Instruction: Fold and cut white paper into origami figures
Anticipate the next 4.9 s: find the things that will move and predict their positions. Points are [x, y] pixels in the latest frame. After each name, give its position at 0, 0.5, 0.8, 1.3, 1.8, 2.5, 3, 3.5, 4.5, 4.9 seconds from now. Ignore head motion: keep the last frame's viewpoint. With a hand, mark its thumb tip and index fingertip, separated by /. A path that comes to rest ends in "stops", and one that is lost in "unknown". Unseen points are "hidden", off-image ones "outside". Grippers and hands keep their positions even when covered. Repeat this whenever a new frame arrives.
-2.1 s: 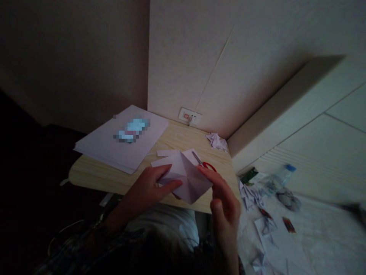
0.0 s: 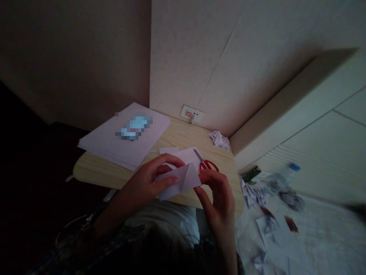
folded white origami paper: [178, 180] [178, 182] [176, 184] [180, 174] [185, 175] [191, 172] [194, 184] [197, 183] [186, 175] [186, 169]
left hand: [182, 177]/[183, 167] [179, 182]/[184, 171] [178, 191]/[186, 171] [180, 172]/[179, 164] [184, 179]/[183, 172] [180, 180]/[183, 183] [183, 183]/[191, 178] [182, 183]/[191, 178] [175, 167]/[175, 163] [178, 169]/[183, 163]
right hand: [195, 186]/[198, 176] [195, 187]/[195, 180] [195, 188]/[194, 184] [193, 183]/[193, 184] [203, 180]/[201, 181] [203, 182]/[199, 180] [198, 183]/[199, 179] [199, 182]/[208, 184] [197, 181]/[194, 184] [190, 180]/[189, 186]

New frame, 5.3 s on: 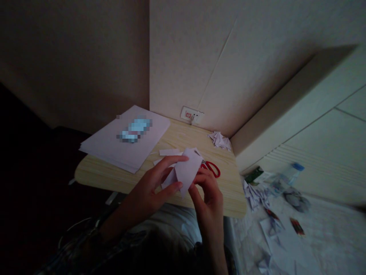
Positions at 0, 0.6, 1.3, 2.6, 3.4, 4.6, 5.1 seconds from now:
folded white origami paper: [187, 170] [185, 179] [183, 183] [179, 183] [180, 180] [185, 168] [184, 172]
left hand: [183, 179]/[186, 161] [182, 184]/[187, 161] [179, 198]/[186, 169] [181, 179]/[181, 181] [180, 185]/[181, 175] [183, 174]/[185, 167] [182, 187]/[184, 170]
right hand: [188, 181]/[188, 185] [200, 181]/[195, 170] [194, 186]/[190, 183] [190, 193]/[188, 173] [190, 184]/[193, 180] [193, 181]/[190, 172] [199, 180]/[203, 161]

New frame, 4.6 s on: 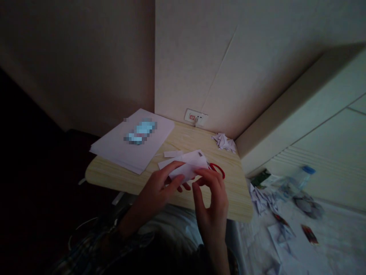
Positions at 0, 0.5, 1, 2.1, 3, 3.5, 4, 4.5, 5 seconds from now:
folded white origami paper: [188, 170] [188, 174] [186, 175] [190, 182] [192, 180] [191, 182] [192, 183] [189, 186] [185, 185]
left hand: [186, 175]/[189, 168] [185, 188]/[187, 171] [181, 190]/[182, 161] [189, 181]/[189, 174] [180, 175]/[188, 173] [183, 186]/[189, 177] [191, 192]/[189, 175] [186, 177]/[183, 176] [187, 177]/[188, 180]
right hand: [196, 182]/[194, 173] [203, 181]/[206, 162] [204, 182]/[202, 171] [196, 182]/[197, 178] [198, 182]/[195, 177] [197, 183]/[194, 178] [197, 184]/[194, 178] [193, 191]/[186, 177] [191, 183]/[189, 187]

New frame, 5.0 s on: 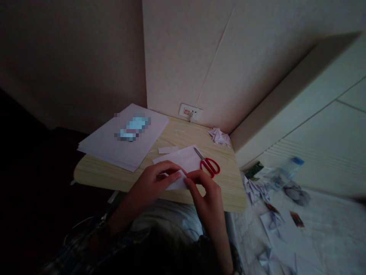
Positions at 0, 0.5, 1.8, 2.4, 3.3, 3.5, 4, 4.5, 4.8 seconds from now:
folded white origami paper: [180, 181] [179, 177] [177, 175] [175, 175] [172, 171] [171, 171] [176, 179] [175, 176] [172, 176]
left hand: [182, 172]/[183, 175] [178, 172]/[177, 183] [176, 172]/[169, 177] [173, 168]/[170, 172] [176, 162]/[173, 169] [175, 163]/[175, 167] [178, 177]/[186, 167] [166, 173]/[185, 170] [163, 175]/[183, 168]
right hand: [186, 179]/[184, 183] [185, 177]/[185, 184] [187, 175]/[183, 187] [177, 179]/[175, 197] [176, 181]/[182, 174] [179, 182]/[183, 176] [194, 175]/[190, 184] [194, 178]/[192, 179] [187, 176]/[189, 172]

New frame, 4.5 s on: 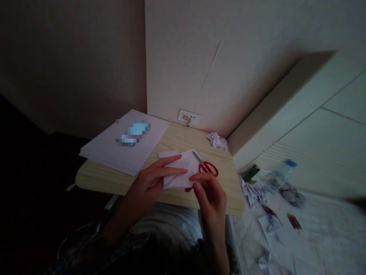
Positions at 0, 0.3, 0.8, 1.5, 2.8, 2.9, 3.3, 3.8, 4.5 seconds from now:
left hand: [168, 176]/[186, 173] [166, 178]/[184, 172] [170, 179]/[185, 168] [181, 182]/[182, 163] [179, 179]/[178, 177] [181, 179]/[179, 174] [179, 173]/[177, 167] stops
right hand: [194, 181]/[192, 182] [187, 179]/[189, 175] [185, 180]/[191, 178] [188, 178]/[188, 176] [191, 181]/[190, 174] [190, 181]/[192, 169] [179, 184]/[188, 161] [181, 187]/[182, 171] [188, 191]/[185, 176]

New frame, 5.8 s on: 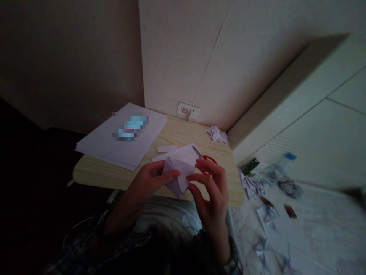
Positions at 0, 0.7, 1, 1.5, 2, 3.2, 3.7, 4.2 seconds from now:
left hand: [184, 173]/[182, 169] [185, 172]/[182, 166] [185, 171]/[180, 167] [184, 173]/[175, 174] [187, 177]/[177, 178] [186, 176]/[176, 177] [187, 180]/[178, 178] [187, 180]/[180, 165]
right hand: [191, 181]/[187, 181] [193, 176]/[192, 178] [192, 174]/[191, 177] [190, 172]/[194, 175] [194, 170]/[198, 177] [191, 171]/[196, 166] [192, 171]/[194, 179] [188, 172]/[194, 181]

